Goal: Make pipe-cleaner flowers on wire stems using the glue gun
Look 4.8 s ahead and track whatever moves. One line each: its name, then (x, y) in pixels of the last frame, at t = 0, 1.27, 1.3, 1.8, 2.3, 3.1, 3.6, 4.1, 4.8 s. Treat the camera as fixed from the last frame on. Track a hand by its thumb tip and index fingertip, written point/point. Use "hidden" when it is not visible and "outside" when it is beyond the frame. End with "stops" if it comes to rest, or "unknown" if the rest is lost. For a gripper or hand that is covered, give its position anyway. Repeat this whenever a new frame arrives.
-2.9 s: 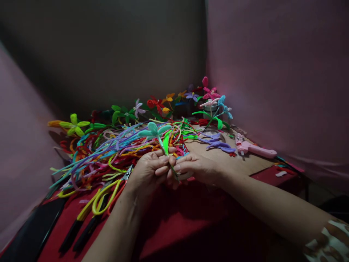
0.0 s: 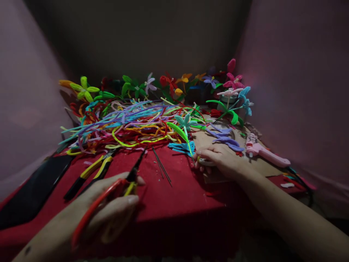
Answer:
teal pipe-cleaner flower with green leaf: (185, 129) (184, 129) (184, 129) (184, 132) (183, 133) (185, 132) (187, 133) (185, 130) (189, 119)
scissors with red and yellow handles: (116, 199) (184, 193) (184, 193) (169, 199) (130, 164) (120, 179) stops
yellow tape roll with white core: (206, 162) (208, 161) (208, 161) (208, 162) (204, 168) (201, 165) (217, 183) (228, 155) (219, 157)
left hand: (144, 198)/(148, 188) (200, 191)/(201, 192) (200, 191)/(201, 193) (185, 195)/(179, 200) (146, 168)/(145, 164) (190, 165)/(190, 172) (209, 175)/(205, 183) (191, 151)/(185, 161) (196, 151)/(191, 160)
right hand: (196, 153)/(195, 167) (200, 156)/(198, 166) (200, 156)/(198, 166) (200, 155)/(198, 165) (196, 157)/(190, 168) (193, 168)/(188, 163) (206, 184)/(202, 174) (215, 158)/(215, 147) (212, 159)/(211, 150)

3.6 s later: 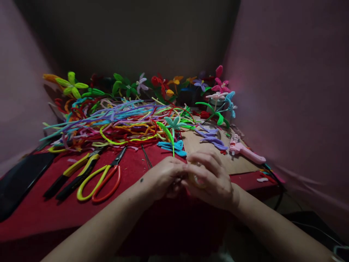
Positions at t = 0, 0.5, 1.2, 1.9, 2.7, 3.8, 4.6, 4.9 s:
teal pipe-cleaner flower with green leaf: (172, 131) (173, 130) (175, 119) (175, 110) (166, 114) (157, 115) (159, 121) (165, 115)
yellow tape roll with white core: (196, 177) (211, 153) (204, 155) (206, 156) stops
left hand: (191, 171)/(187, 178) (178, 150)/(172, 159) (181, 149)/(176, 157) (163, 145)/(167, 152) (165, 151)/(163, 161) (155, 125)/(151, 126) (154, 145)/(166, 136) (147, 131)/(152, 122)
right hand: (187, 179)/(182, 168) (199, 155)/(200, 145) (197, 157)/(196, 148) (169, 130)/(174, 134) (161, 135)/(167, 139) (156, 146)/(152, 147) (157, 140)/(157, 151) (160, 136)/(161, 144)

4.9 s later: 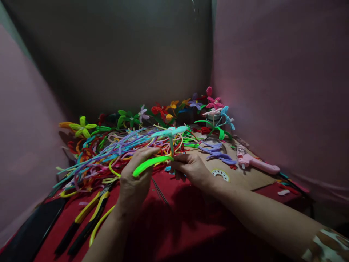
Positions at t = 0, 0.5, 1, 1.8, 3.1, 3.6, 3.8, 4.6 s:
teal pipe-cleaner flower with green leaf: (170, 143) (174, 145) (171, 151) (168, 155) (176, 144) (176, 142) (177, 140) (181, 134)
left hand: (156, 161)/(160, 152) (166, 182)/(165, 193) (165, 168)/(165, 179) (172, 181)/(175, 193) (141, 152)/(146, 165) (165, 171)/(167, 178) (160, 172)/(163, 176) (182, 169)/(180, 174)
right hand: (169, 163)/(171, 171) (174, 162)/(168, 164) (172, 165)/(168, 165) (175, 162)/(170, 166) (174, 160)/(173, 165) (172, 163)/(172, 168) (172, 161)/(173, 167) (177, 153)/(182, 163)

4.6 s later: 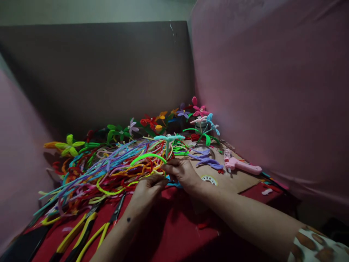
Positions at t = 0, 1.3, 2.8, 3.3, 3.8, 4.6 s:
teal pipe-cleaner flower with green leaf: (166, 146) hidden (187, 136) stops
right hand: (163, 165)/(169, 175) (166, 173)/(170, 183) (168, 194)/(160, 212) unknown

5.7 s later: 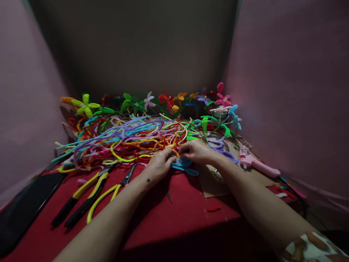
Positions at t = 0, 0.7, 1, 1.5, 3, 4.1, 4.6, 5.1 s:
left hand: (175, 157)/(179, 157) (149, 155)/(152, 156) (160, 157)/(161, 163) (157, 159)/(161, 162) (152, 156)/(158, 158) (153, 157)/(160, 158) (153, 158)/(160, 159) (155, 160)/(163, 163)
right hand: (184, 155)/(179, 158) (162, 181)/(160, 183) (159, 193)/(159, 191) (164, 194)/(158, 193) (162, 195)/(156, 193) (161, 196)/(158, 193) (160, 198)/(156, 194) (162, 197)/(158, 198)

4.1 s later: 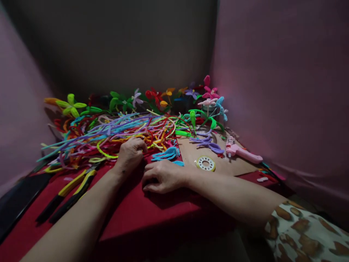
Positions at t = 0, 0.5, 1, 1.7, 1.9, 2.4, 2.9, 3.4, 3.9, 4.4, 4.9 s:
bunch of pale pink flower stamens: hidden hidden hidden hidden hidden hidden hidden outside (152, 140) (156, 147) (153, 151)
left hand: (138, 152)/(146, 153) (139, 153)/(145, 154) (141, 155)/(148, 158) (93, 145)/(105, 142) (9, 150)/(20, 147) (51, 162)/(49, 159) (59, 162)/(56, 159) (11, 155)/(9, 168) (150, 146)/(150, 155) (150, 137)/(152, 141) (147, 137)/(144, 142)
right hand: (145, 189)/(143, 187) (144, 190)/(141, 187) (146, 189)/(143, 191) (144, 188)/(138, 191) (144, 188)/(138, 192) (143, 189)/(139, 193) (143, 189)/(140, 193) (142, 185)/(138, 190) (150, 142)/(146, 147) (152, 144)/(150, 150) (149, 151)/(145, 156)

